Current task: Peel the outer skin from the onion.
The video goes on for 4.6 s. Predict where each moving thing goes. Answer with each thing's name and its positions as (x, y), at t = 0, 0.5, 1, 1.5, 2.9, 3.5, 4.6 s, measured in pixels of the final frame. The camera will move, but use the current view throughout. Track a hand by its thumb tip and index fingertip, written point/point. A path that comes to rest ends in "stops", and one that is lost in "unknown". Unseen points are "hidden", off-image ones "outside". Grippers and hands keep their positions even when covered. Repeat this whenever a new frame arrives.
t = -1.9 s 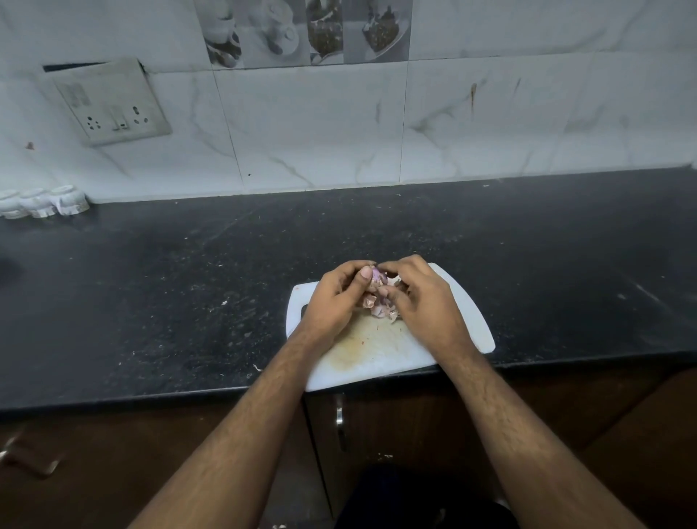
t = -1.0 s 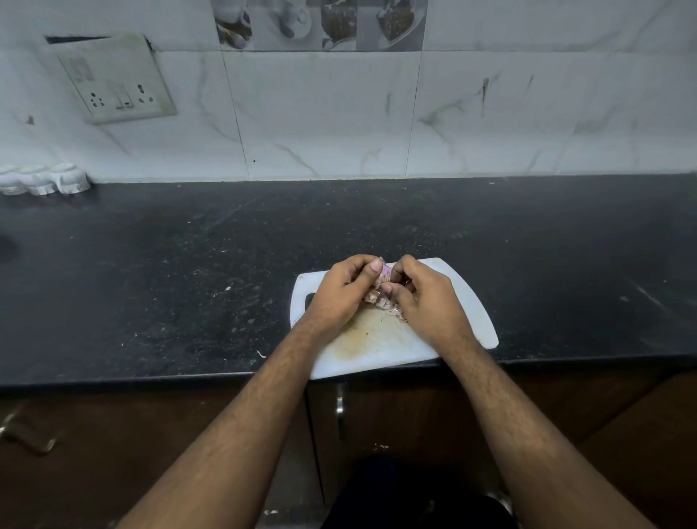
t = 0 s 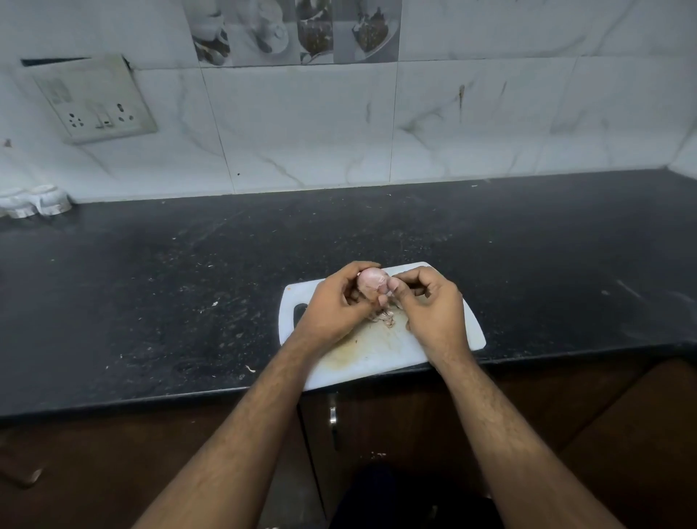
small red onion: (372, 281) (367, 281) (359, 273) (374, 282) stops
left hand: (387, 299)/(380, 271) (378, 294)/(373, 274) (372, 280)/(354, 260) (367, 277)/(368, 267) (367, 269)/(383, 273) (367, 268)/(381, 275) (371, 271)/(381, 278)
right hand: (392, 279)/(394, 284) (387, 281)/(383, 286) (382, 281)/(382, 301) (378, 288)/(381, 264) (388, 287)/(384, 283) (388, 285)/(384, 279) (391, 284)/(387, 278)

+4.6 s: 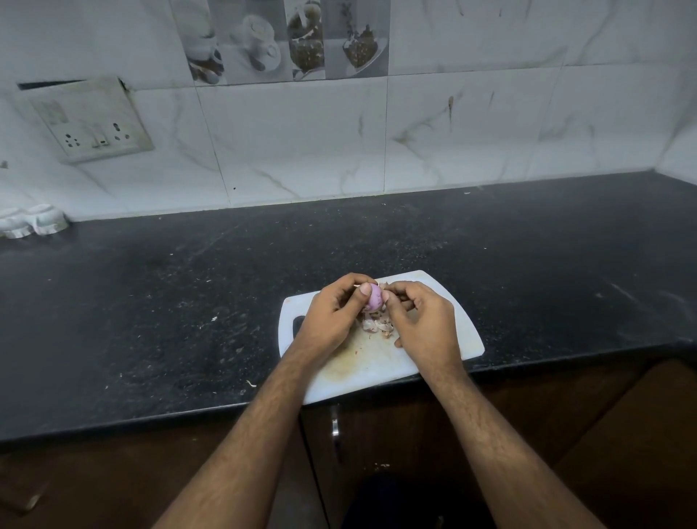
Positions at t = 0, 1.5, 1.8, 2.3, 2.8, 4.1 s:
right hand: (389, 294)/(385, 288) (399, 285)/(394, 289) (387, 293)/(386, 287) (380, 297)/(382, 292) (387, 290)/(386, 288) (386, 293)/(385, 288)

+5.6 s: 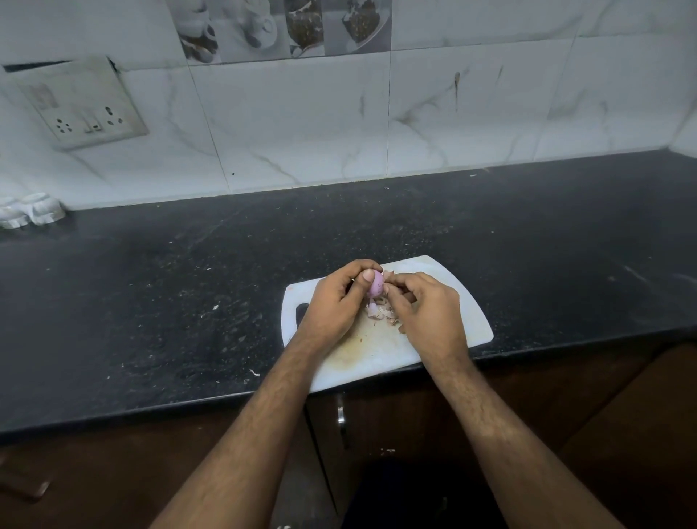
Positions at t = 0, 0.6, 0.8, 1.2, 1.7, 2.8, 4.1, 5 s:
left hand: (368, 269)/(381, 271) (372, 271)/(382, 269) (372, 271)/(382, 269) (367, 269)/(381, 272) (367, 270)/(381, 274) (370, 271)/(382, 270) (390, 299)/(387, 273) (387, 291)/(374, 266)
right hand: (386, 283)/(387, 276) (386, 288)/(387, 286) (384, 287)/(389, 282) (390, 280)/(388, 273) (387, 284)/(387, 274) (398, 277)/(398, 280) (389, 275)/(394, 278) (414, 270)/(411, 276)

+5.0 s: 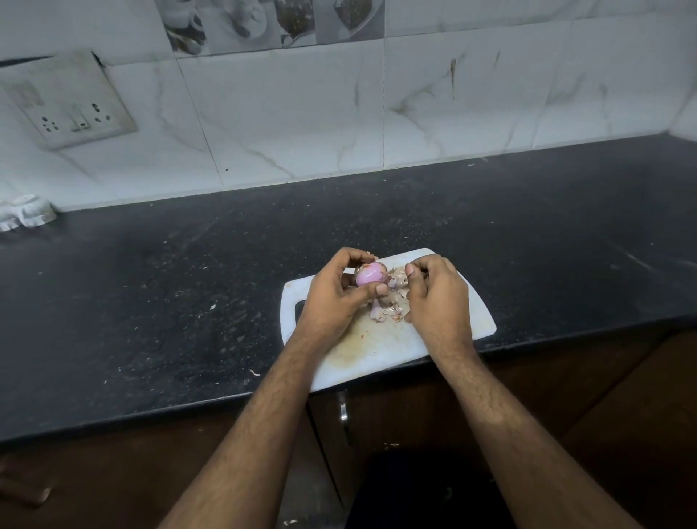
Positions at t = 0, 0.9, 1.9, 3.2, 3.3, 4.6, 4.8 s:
left hand: (388, 285)/(373, 261) (360, 256)/(375, 246) (374, 263)/(379, 267) stops
right hand: (414, 263)/(411, 269) (386, 279)/(383, 266) (387, 283)/(387, 281) stops

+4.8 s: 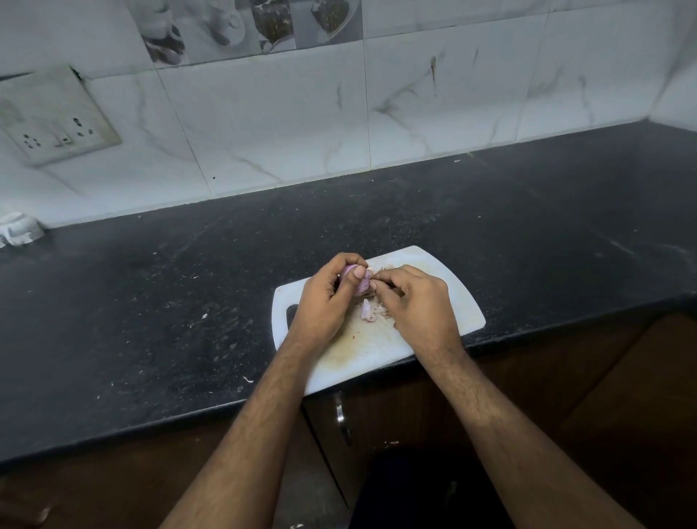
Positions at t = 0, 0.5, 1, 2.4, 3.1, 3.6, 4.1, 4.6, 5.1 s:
left hand: (361, 265)/(368, 268) (364, 267)/(370, 269) (361, 266)/(370, 267) (366, 270)/(365, 272) (370, 273)/(364, 271) (376, 276)/(368, 270) (375, 278)/(369, 269) stops
right hand: (375, 280)/(373, 276) (377, 285)/(374, 280) (377, 280)/(379, 278) (378, 275)/(374, 266) (381, 276)/(379, 273) (383, 274)/(381, 272) (383, 276)/(383, 273) (388, 270)/(385, 269) (380, 276)/(380, 274)

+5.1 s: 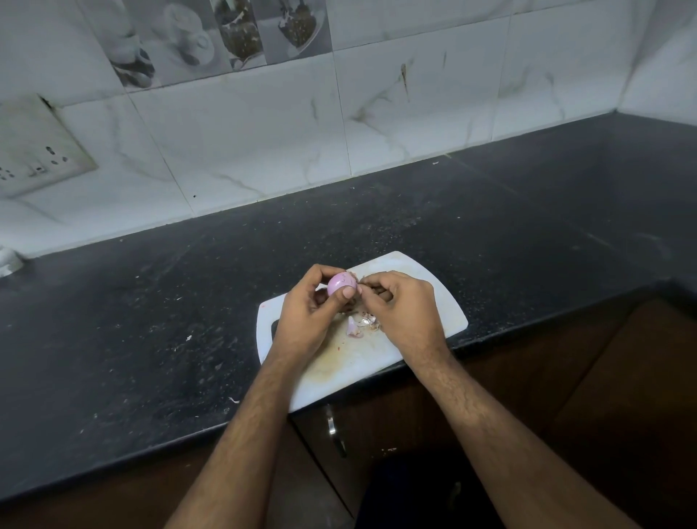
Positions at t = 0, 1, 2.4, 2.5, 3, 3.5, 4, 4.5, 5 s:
left hand: (351, 287)/(347, 280) (346, 279)/(350, 272) (346, 283)/(349, 275) (348, 285)/(350, 275) (347, 286)/(351, 277) (331, 275)/(347, 270) (344, 282)/(351, 277) (347, 278)/(354, 273) (351, 284)/(354, 273)
right hand: (361, 285)/(362, 283) (374, 271)/(367, 276) (365, 281)/(359, 275) (365, 281)/(362, 278) (363, 284)/(363, 280) (378, 281)/(372, 278) (360, 283)/(357, 275) stops

